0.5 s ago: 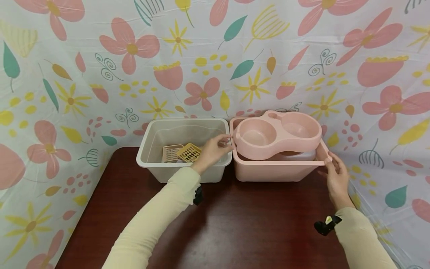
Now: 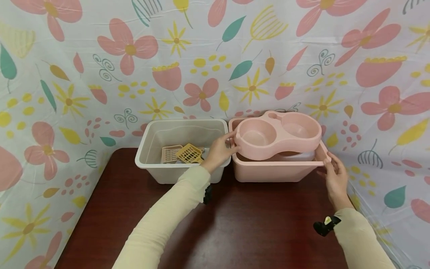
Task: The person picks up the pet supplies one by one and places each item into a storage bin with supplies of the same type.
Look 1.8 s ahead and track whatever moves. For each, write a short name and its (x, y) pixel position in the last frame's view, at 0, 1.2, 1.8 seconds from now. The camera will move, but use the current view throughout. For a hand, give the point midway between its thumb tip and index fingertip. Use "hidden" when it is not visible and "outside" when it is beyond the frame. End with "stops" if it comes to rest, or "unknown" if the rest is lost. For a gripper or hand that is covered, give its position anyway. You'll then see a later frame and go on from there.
pink double pet bowl: (278, 134) (279, 143) (279, 143)
left hand: (246, 138) (235, 141) (227, 147)

